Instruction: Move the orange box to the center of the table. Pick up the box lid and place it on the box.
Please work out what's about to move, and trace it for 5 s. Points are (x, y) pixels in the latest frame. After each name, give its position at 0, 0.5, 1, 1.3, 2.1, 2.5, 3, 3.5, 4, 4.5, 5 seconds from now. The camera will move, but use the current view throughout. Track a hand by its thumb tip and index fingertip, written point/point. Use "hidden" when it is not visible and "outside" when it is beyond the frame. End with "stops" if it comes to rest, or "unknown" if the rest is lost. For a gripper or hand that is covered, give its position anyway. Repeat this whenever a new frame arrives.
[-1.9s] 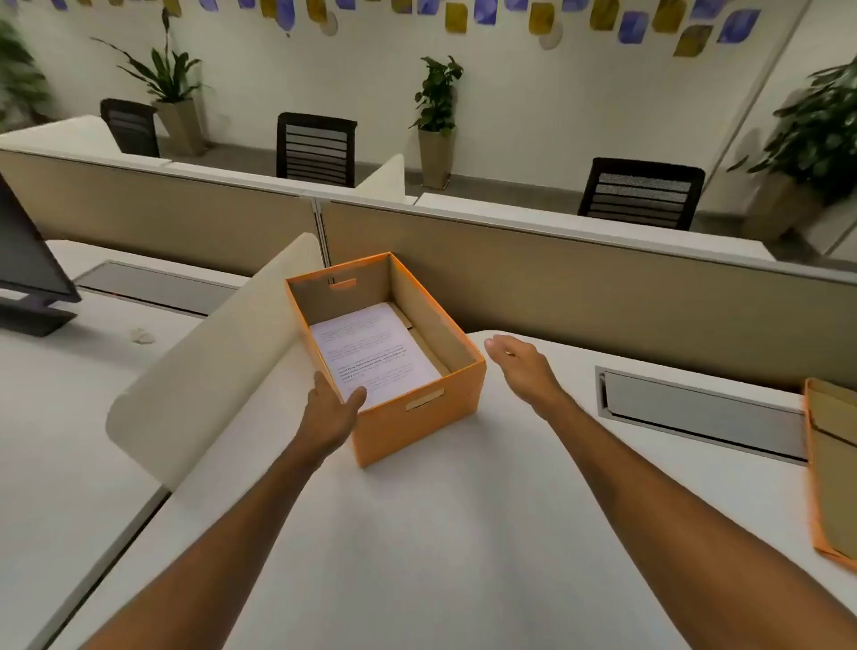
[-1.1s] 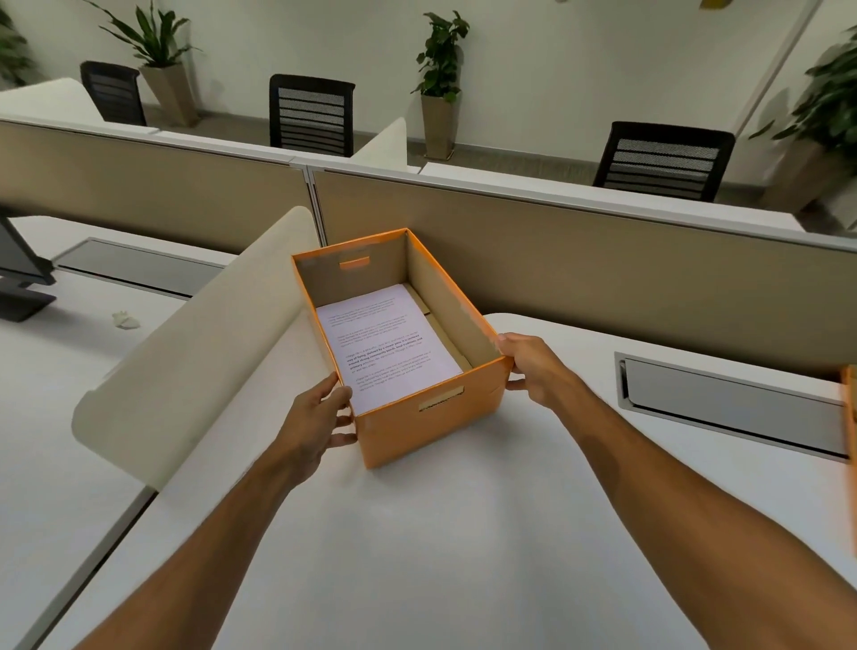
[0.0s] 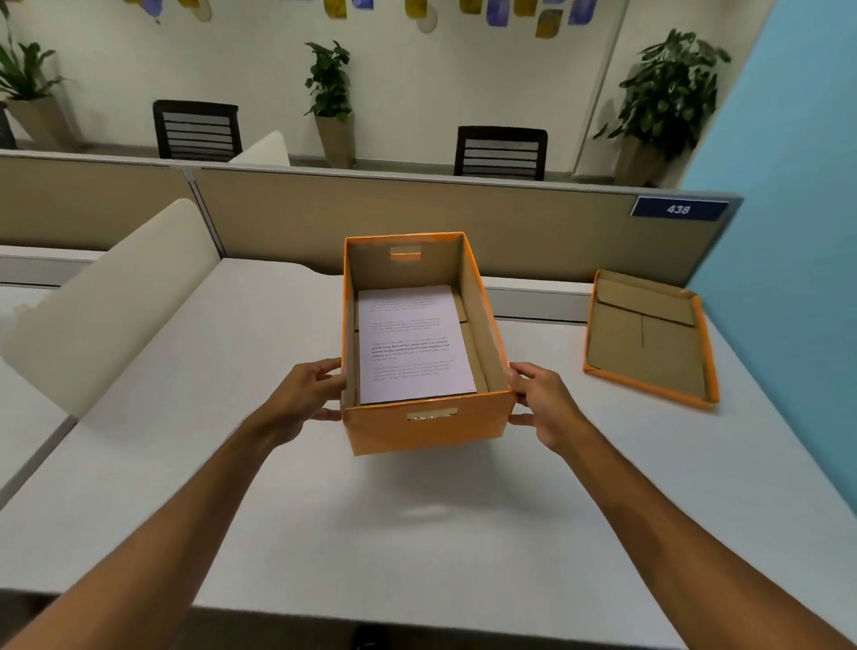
orange box with paper inside: (422, 344) (457, 403) (452, 416) (433, 415) stops
orange box lid: (649, 338) (649, 338) (649, 338) (649, 338) (649, 338) (649, 338) (621, 348) (619, 349) (622, 337) (630, 310) (627, 308)
left hand: (358, 371)/(361, 363) (399, 436)/(401, 422) (389, 447)/(384, 432) (391, 446)/(370, 420) (574, 374)/(571, 350) (636, 345)/(626, 330) (617, 360)/(598, 348) (612, 350)/(595, 342) (632, 333)/(630, 332) (649, 328)/(645, 326) (671, 327)/(647, 330)
right hand: (510, 364)/(499, 364) (560, 449)/(546, 447) (550, 474)/(539, 469) (552, 469)/(545, 473) (677, 444)/(680, 430) (725, 399)/(723, 390) (720, 382)/(723, 376) (742, 395)/(727, 387) (742, 397)/(729, 384) (690, 374)/(695, 348) (661, 370)/(664, 355)

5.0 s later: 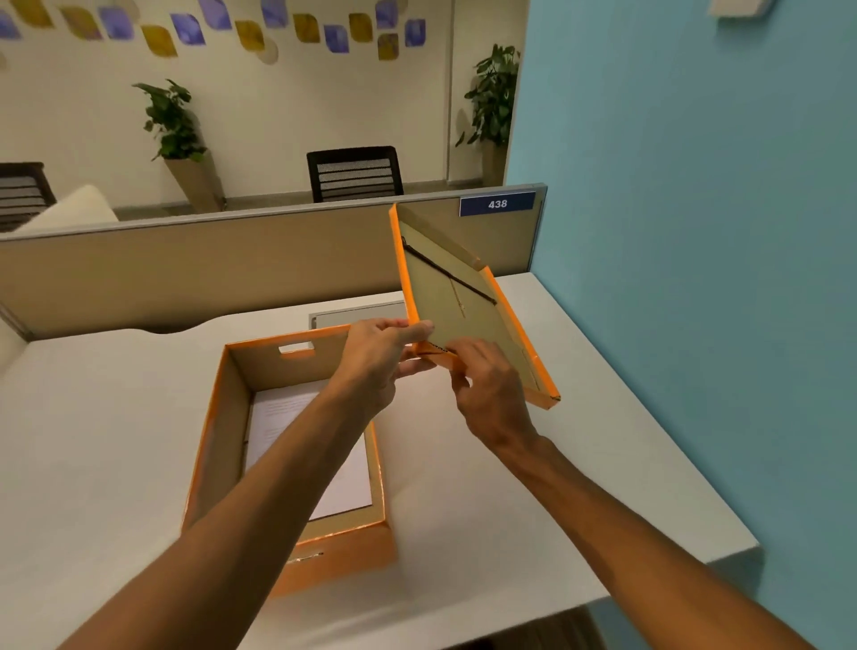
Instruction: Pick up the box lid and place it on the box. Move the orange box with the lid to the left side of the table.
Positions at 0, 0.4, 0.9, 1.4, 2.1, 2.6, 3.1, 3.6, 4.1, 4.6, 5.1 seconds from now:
orange box lid: (462, 303) (410, 293) (389, 317) (332, 338) (289, 372) (278, 408) (290, 432) (291, 433) (294, 433) (306, 439) (309, 444)
left hand: (432, 325)/(424, 330) (391, 297)/(385, 313) (377, 419)/(377, 422) (309, 467)/(290, 459) (201, 478)/(182, 467) (175, 488)/(171, 478) (185, 508)/(183, 499) (188, 512)/(188, 501) (192, 478)/(198, 459) (209, 385)/(220, 395) (217, 362)/(222, 373)
right hand: (445, 364)/(446, 349) (414, 355)/(426, 334) (445, 326)/(464, 305) (498, 315)/(479, 320) (402, 418)/(413, 412) (366, 469)/(374, 451) (372, 482)/(376, 470) (374, 481)/(381, 469) (353, 437)/(359, 440) (347, 353)/(348, 363) (343, 333)/(345, 346)

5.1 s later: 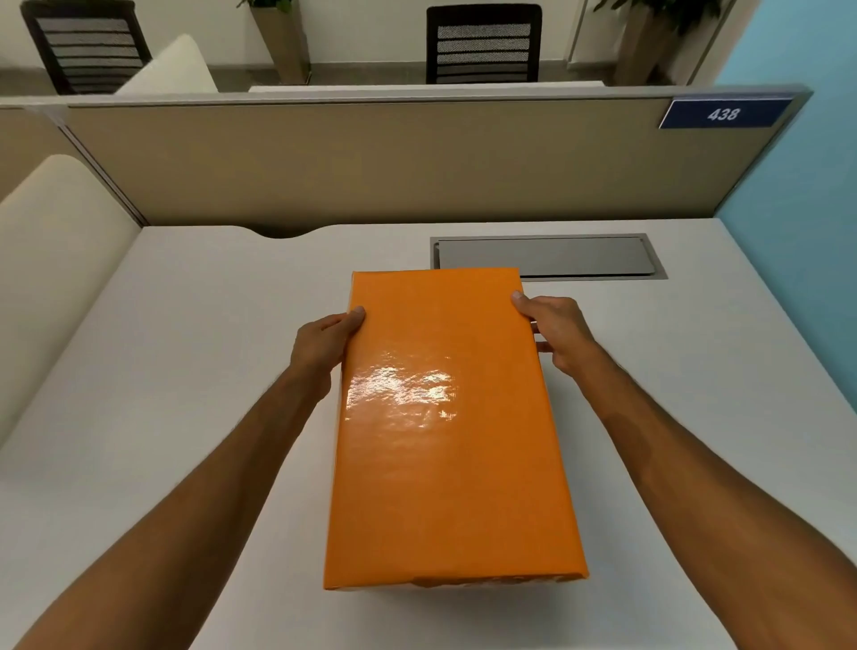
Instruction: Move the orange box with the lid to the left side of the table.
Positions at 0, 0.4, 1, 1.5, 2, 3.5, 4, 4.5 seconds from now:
orange box with paper inside: (452, 592) (452, 592) (452, 592) (452, 592) (443, 596) (118, 408) (96, 358) (84, 347)
orange box lid: (447, 413) (446, 417) (446, 413) (447, 417) (446, 423) (149, 295) (126, 263) (117, 253)
left hand: (361, 308)/(360, 317) (364, 311)/(354, 319) (363, 367)/(347, 338) (360, 402)/(341, 369) (359, 438)/(341, 391) (56, 306)/(57, 279) (47, 271)/(54, 253) (35, 251)/(33, 246)
right hand: (515, 293)/(511, 308) (514, 293)/(509, 315) (524, 362)/(533, 327) (529, 390)/(539, 357) (534, 419)/(540, 382) (210, 300)/(247, 269) (172, 264)/(210, 241) (169, 251)/(206, 237)

